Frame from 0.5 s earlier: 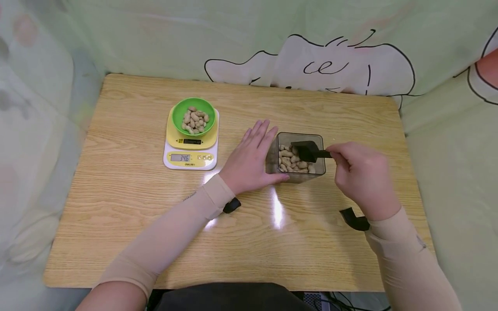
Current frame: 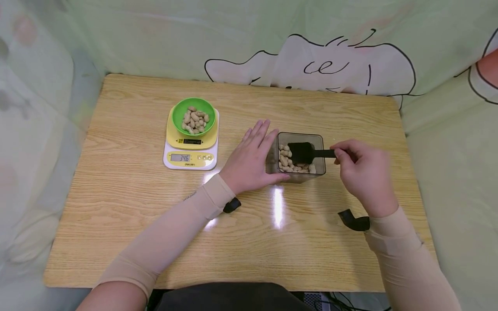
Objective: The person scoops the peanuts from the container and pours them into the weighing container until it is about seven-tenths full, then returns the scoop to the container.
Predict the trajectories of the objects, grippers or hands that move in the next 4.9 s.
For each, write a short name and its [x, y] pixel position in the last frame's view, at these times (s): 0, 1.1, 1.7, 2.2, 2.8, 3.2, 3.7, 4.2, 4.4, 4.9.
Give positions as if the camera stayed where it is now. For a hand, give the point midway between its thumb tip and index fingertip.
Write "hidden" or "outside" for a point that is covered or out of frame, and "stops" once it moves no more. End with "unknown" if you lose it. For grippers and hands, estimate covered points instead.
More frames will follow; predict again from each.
black plastic scoop: [307, 153] [301, 155] [296, 153] [295, 152] [294, 154] [296, 150] [295, 151] [303, 150] [305, 151] [310, 150]
right hand: [345, 149] [338, 153] [330, 151] [329, 148] [327, 149] [332, 145] [330, 144] [340, 144] [342, 145] [346, 147]

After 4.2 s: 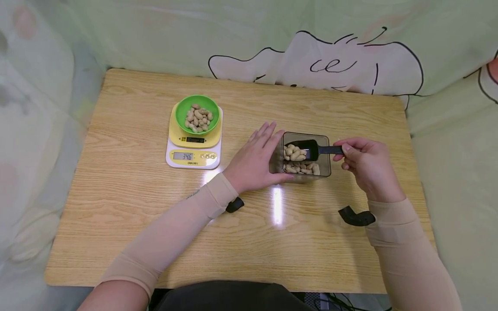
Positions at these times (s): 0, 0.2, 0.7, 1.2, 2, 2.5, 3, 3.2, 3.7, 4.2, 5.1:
black plastic scoop: [309, 150] [311, 151] [316, 150] [319, 146] [309, 134] [289, 125] [272, 121] [264, 118] [244, 105] [222, 104] [213, 101]
scoopful of peanuts: [295, 153] [295, 153] [298, 151] [302, 147] [291, 135] [274, 127] [257, 125] [249, 121] [230, 110] [208, 110] hidden
left hand: [299, 153] [299, 153] [299, 153] [299, 153] [285, 147] [269, 140] [246, 128] [236, 124] [214, 114] [205, 113] [205, 114]
right hand: [348, 145] [349, 146] [353, 148] [357, 146] [346, 131] [328, 120] [311, 113] [304, 109] [282, 97] [259, 92] [238, 91]

